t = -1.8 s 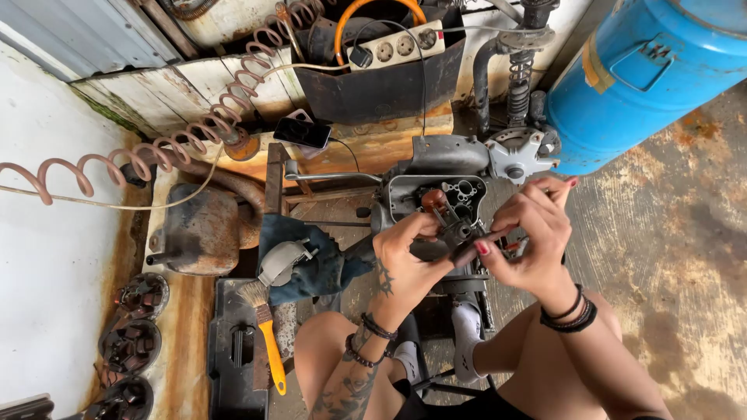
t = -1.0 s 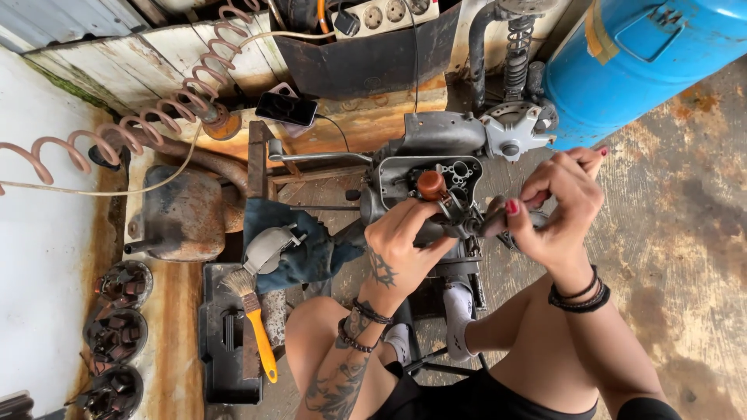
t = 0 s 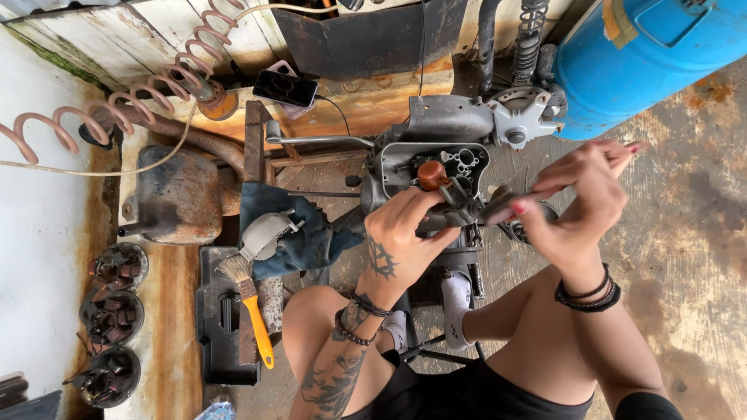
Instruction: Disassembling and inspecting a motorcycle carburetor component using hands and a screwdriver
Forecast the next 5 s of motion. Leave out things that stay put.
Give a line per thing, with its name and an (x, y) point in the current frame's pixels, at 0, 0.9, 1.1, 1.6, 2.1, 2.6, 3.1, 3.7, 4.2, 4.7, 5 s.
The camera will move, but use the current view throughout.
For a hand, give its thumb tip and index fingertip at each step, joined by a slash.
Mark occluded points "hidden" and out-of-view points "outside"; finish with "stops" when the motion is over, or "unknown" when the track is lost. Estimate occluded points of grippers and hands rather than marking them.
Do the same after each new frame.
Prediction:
gray carburetor with orange float: (451, 204) (447, 197) (449, 194) (453, 196) (445, 212) (437, 195) (436, 193) (449, 195) (437, 184) (424, 175) (425, 179)
small brush with thin red handle: (528, 197) (520, 178) (521, 179) (524, 175) (525, 188) (505, 209) (503, 206) (504, 195) (486, 185) (498, 171) (489, 183)
left hand: (451, 209)/(440, 206) (454, 207)/(436, 199) (456, 208)/(437, 200) (462, 223)/(440, 210) (449, 239)/(446, 225) (441, 222)/(434, 200) (450, 217)/(437, 201) (457, 221)/(444, 205) (443, 203)/(424, 193) (434, 192)/(418, 180) (436, 196)/(419, 184)
right hand: (520, 201)/(535, 193) (508, 173)/(521, 184) (508, 173)/(522, 183) (522, 171)/(515, 174) (517, 179)/(498, 162) (494, 210)/(483, 201) (491, 211)/(482, 203) (489, 200)/(485, 195) (482, 189)/(477, 185) (500, 173)/(495, 169) (482, 191)/(478, 191)

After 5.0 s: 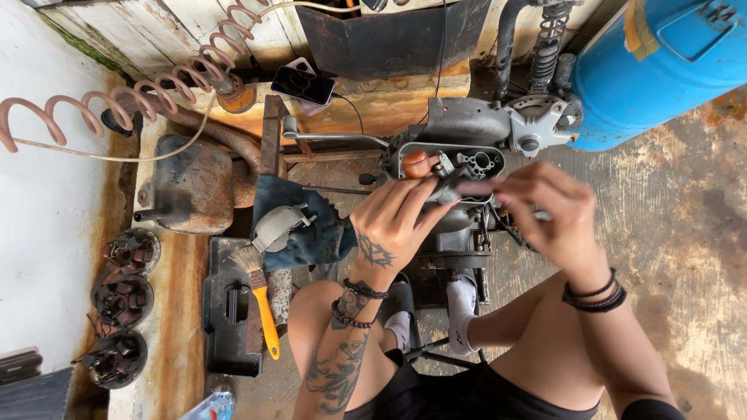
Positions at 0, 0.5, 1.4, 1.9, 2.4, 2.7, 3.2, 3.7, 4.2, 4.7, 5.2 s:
gray carburetor with orange float: (441, 180) (444, 182) (446, 182) (444, 181) (449, 181) (448, 184) (449, 183) (457, 191) stops
small brush with thin red handle: (503, 187) (493, 204) (511, 191) (545, 181) (523, 191) (525, 199) (545, 189) (544, 183) (520, 195) (500, 215) (520, 203)
left hand: (451, 197)/(434, 184) (450, 195)/(436, 183) (460, 197)/(436, 187) (459, 196)/(435, 188) (456, 201)/(444, 186) (456, 205)/(441, 191) (451, 203)/(443, 193) (460, 212)/(451, 200) (455, 203)/(449, 195) (457, 203)/(452, 194) (458, 204)/(457, 191)
right hand: (495, 194)/(491, 194) (487, 208)/(485, 210) (503, 195)/(503, 187) (538, 180)/(540, 175) (508, 193)/(505, 190) (509, 197)/(505, 197) (531, 193)/(517, 188) (529, 183)/(525, 183) (504, 194)/(503, 193) (486, 218)/(487, 220) (505, 199)/(503, 204)

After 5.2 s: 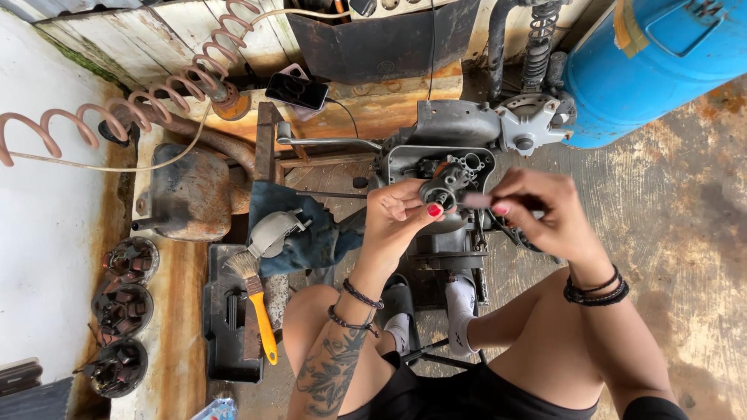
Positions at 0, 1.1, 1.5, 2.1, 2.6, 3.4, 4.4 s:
gray carburetor with orange float: (445, 187) (465, 199) (470, 198) (462, 204) (462, 207) (448, 198) (449, 201)
small brush with thin red handle: (509, 203) (523, 213) (529, 207) (516, 213) (514, 217) (515, 207) (512, 200)
left hand: (448, 205)/(447, 192) (481, 220)/(459, 198) (466, 223)/(460, 192) (470, 226)/(464, 210) (474, 227)/(465, 221) (444, 212)/(448, 209) (450, 217)/(447, 218)
right hand: (493, 199)/(492, 204) (479, 196)/(482, 177) (482, 197)/(481, 178) (476, 206)/(470, 181) (478, 211)/(470, 196) (507, 202)/(509, 205) (506, 202)/(505, 198)

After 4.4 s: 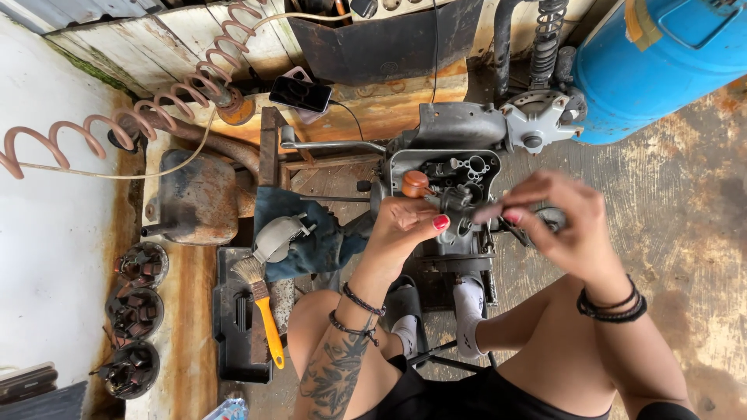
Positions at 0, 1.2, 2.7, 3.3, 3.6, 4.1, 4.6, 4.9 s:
gray carburetor with orange float: (449, 208) (462, 222) (445, 204) (437, 199) (440, 205) (448, 206) (453, 211) (457, 214)
small brush with thin red handle: (515, 207) (510, 232) (541, 200) (510, 211) (511, 218) (523, 214) (533, 209) (523, 206)
left hand: (451, 224)/(448, 225) (463, 235)/(455, 244) (444, 219)/(448, 201) (441, 216)/(443, 190) (452, 223)/(451, 191) (445, 224)/(443, 208) (454, 228)/(457, 210) (461, 234)/(464, 223)
right hand: (509, 209)/(507, 205) (497, 237)/(502, 239) (530, 206)/(532, 199) (497, 214)/(505, 216) (493, 220)/(500, 222) (514, 220)/(510, 211) (526, 212)/(521, 201) (514, 211)/(515, 204)

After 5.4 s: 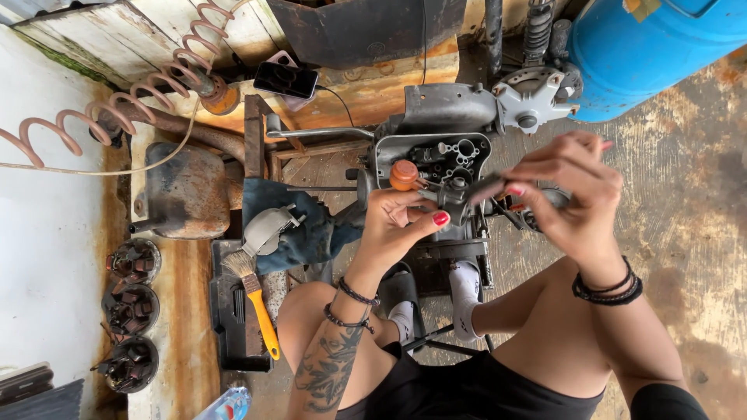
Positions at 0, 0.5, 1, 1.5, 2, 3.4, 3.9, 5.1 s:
gray carburetor with orange float: (444, 197) (462, 212) (463, 213) (454, 211) (439, 201) (436, 197) (436, 195) (417, 206)
small brush with thin red handle: (517, 178) (532, 195) (540, 197) (560, 184) (510, 214) (516, 196) (521, 166) (518, 215)
left hand: (449, 218)/(449, 210) (471, 232)/(470, 200) (470, 234)/(469, 204) (461, 236)/(458, 220) (442, 217)/(443, 200) (437, 217)/(435, 193) (441, 213)/(443, 192) (404, 219)/(425, 196)
right hand: (511, 181)/(510, 178) (516, 193)/(521, 201) (531, 201)/(525, 209) (561, 181)/(562, 183) (503, 225)/(507, 217) (511, 201)/(513, 198) (510, 174)/(517, 169) (511, 223)/(509, 206)

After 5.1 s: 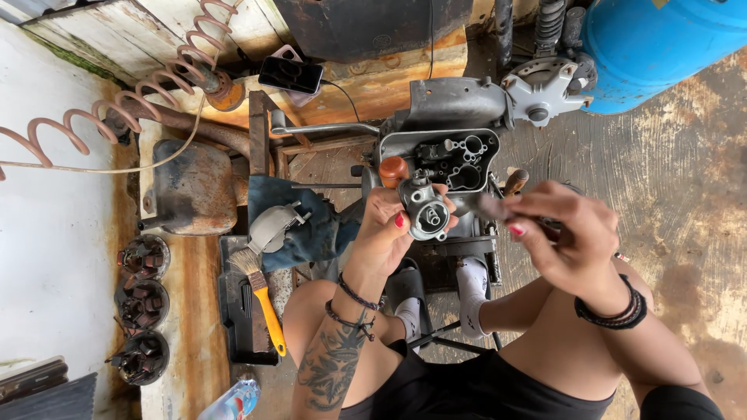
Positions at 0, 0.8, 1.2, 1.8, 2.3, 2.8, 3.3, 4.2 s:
gray carburetor with orange float: (421, 207) (430, 199) (434, 200) (454, 193) (457, 201) (457, 198) (450, 223) (410, 181)
small brush with thin red handle: (526, 217) (510, 222) (541, 209) (633, 185) (626, 194) (632, 194) (630, 180) (516, 180)
left hand: (408, 220)/(429, 196) (433, 212)/(441, 188) (433, 211)/(447, 193) (456, 198)/(451, 174) (460, 216)/(453, 185) (459, 216)/(457, 192) (432, 247)/(452, 202) (405, 196)/(420, 177)
right hand: (519, 226)/(517, 208) (496, 226)/(490, 225) (535, 210)/(537, 191) (662, 180)/(673, 195) (661, 192)/(658, 179) (669, 205)/(684, 188) (651, 182)/(660, 160) (517, 176)/(496, 165)

